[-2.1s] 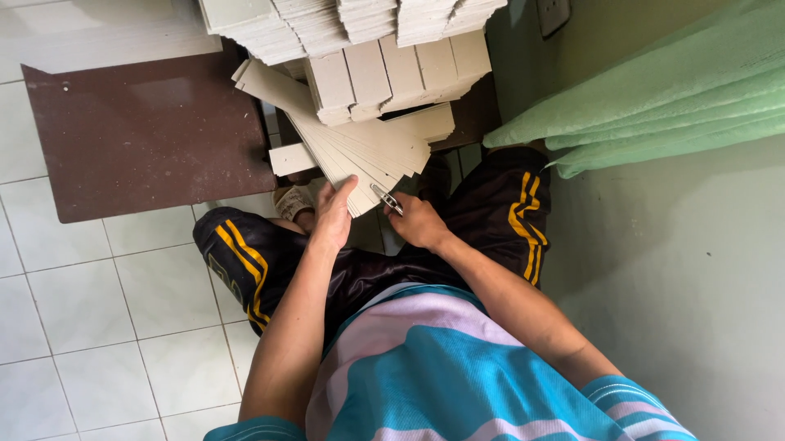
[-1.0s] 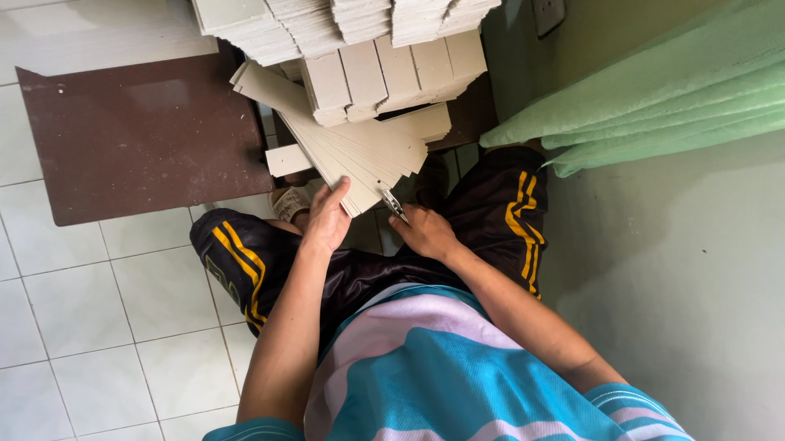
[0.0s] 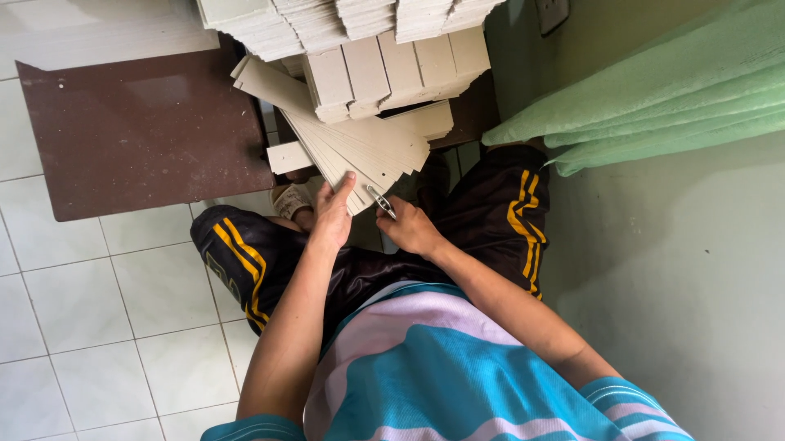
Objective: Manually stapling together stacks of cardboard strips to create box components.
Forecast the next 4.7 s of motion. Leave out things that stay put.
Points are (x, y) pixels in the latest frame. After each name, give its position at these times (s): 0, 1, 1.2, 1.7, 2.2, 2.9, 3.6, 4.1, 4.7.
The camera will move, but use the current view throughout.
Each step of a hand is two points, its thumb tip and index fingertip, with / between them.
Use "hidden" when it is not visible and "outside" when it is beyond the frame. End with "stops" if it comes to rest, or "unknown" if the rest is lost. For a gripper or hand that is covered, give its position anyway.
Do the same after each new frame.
right hand: (376, 220)/(382, 219) (379, 221)/(391, 233) (374, 222)/(382, 231) (375, 226)/(371, 222) (385, 214)/(388, 216) (389, 216)/(402, 223) (389, 217)/(401, 227) (377, 223)/(386, 228) (390, 213)/(400, 206)

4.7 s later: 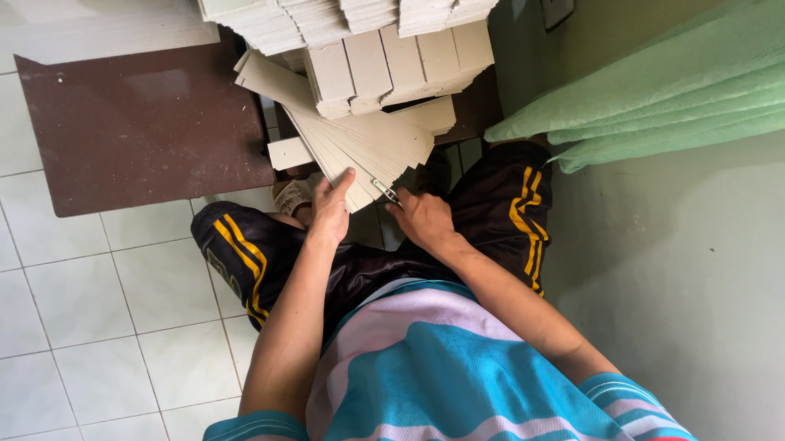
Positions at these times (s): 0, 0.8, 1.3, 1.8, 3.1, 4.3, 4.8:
metal plier-style punch: (389, 194) (373, 205) (380, 203) stops
right hand: (391, 209)/(401, 203) (371, 221)/(380, 226) (377, 218)/(376, 215) (382, 214)/(390, 220) (390, 221)/(400, 221) (378, 220)/(376, 218) (383, 219)/(389, 202)

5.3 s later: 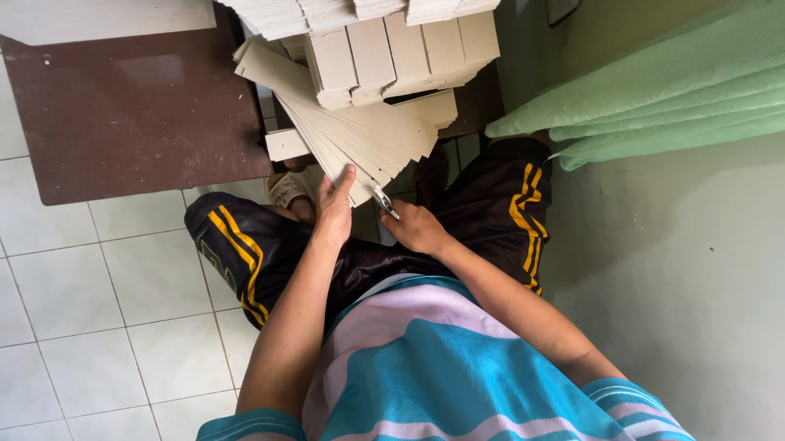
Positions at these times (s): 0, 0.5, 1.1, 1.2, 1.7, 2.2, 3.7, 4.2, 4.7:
left hand: (351, 174)/(343, 171) (350, 172)/(345, 171) (345, 161)/(345, 156) (349, 162)/(348, 158) (342, 171)/(341, 172) (341, 171)/(347, 166) (351, 172)/(347, 169) (352, 174)/(348, 173) (337, 162)/(356, 159)
right hand: (382, 215)/(392, 223) (369, 218)/(373, 219) (376, 215)/(373, 211) (378, 213)/(376, 208) (383, 214)/(387, 212) (386, 210)/(397, 214) (376, 216)/(376, 212) (387, 210)/(390, 209) (393, 212)/(395, 212)

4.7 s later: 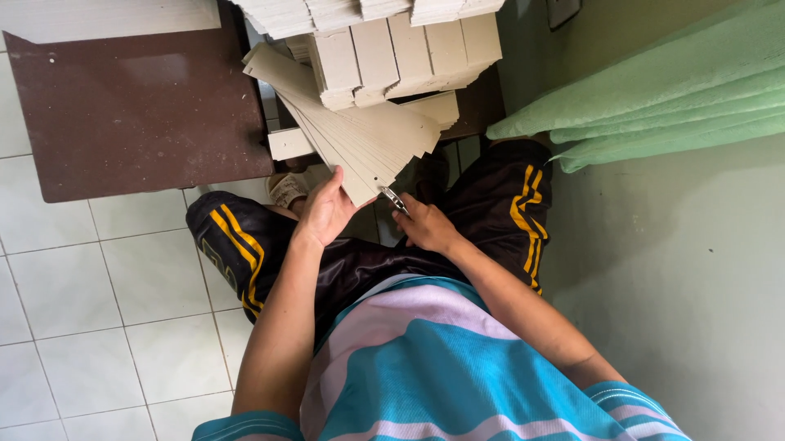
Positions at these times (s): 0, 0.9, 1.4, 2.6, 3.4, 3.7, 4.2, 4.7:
left hand: (341, 164)/(360, 161) (346, 176)/(346, 176) (354, 168)/(354, 169) (343, 163)/(357, 159) (347, 165)/(349, 162) (348, 162)/(356, 159) (347, 175)/(346, 175) (349, 173)/(348, 171)
right hand: (396, 214)/(398, 214) (393, 217)/(400, 221) (379, 214)/(386, 220) (392, 215)/(394, 205) (396, 211)/(404, 216) (398, 212)/(406, 211) (392, 218)/(402, 217) (379, 211)/(384, 212)

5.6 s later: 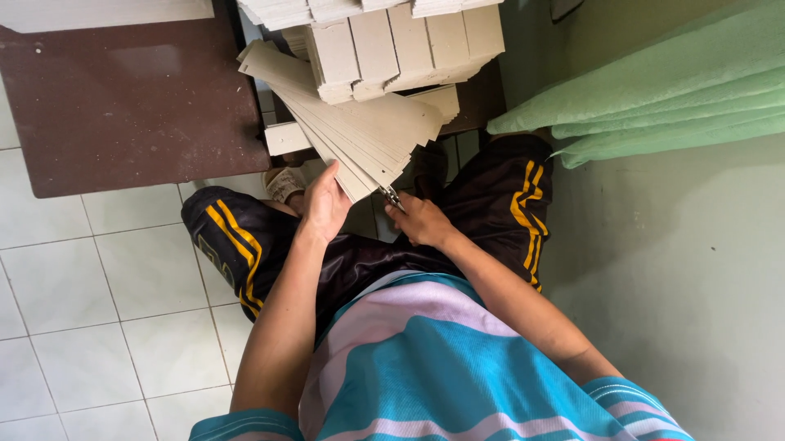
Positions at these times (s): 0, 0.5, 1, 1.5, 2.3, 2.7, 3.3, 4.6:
metal plier-style punch: (392, 197) (392, 198) (380, 202) (379, 197) (388, 192) (388, 197) (373, 201) (378, 205)
left hand: (337, 156)/(349, 153) (340, 166)/(345, 162) (345, 166)/(345, 164) (347, 166)/(348, 165) (357, 165)/(355, 166) (354, 163)/(350, 165) (352, 170)/(350, 171) (352, 162)/(354, 163)
right hand: (387, 207)/(393, 219) (390, 208)/(403, 221) (380, 213)/(390, 221) (378, 209)/(386, 215) (390, 205)/(399, 195) (387, 211)/(399, 215) (372, 215)/(382, 223) (378, 219)/(389, 220)

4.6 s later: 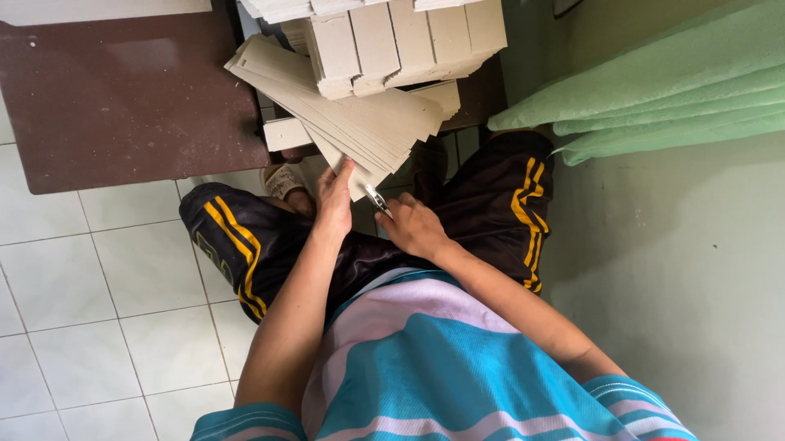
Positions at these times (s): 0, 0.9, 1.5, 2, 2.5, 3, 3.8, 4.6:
bunch of long cardboard strips: (334, 114) (332, 114) (332, 112) (333, 109) (324, 101) (320, 96) (61, 82) (190, 134)
metal plier-style punch: (378, 201) (378, 197) (394, 208) (464, 108) (434, 120) (379, 182) (440, 189) (509, 165)
left hand: (352, 158)/(354, 159) (355, 155)/(355, 151) (350, 154)/(353, 153) (351, 129)/(351, 134) (367, 129)/(355, 124) (382, 126)/(363, 131) (150, 204)/(127, 193) (178, 175)/(141, 141)
right hand: (378, 215)/(389, 216) (374, 212)/(372, 209) (400, 217)/(403, 219) (452, 114)/(446, 119) (417, 121)/(415, 138) (378, 190)/(388, 176) (432, 195)/(436, 189) (497, 169)/(500, 158)

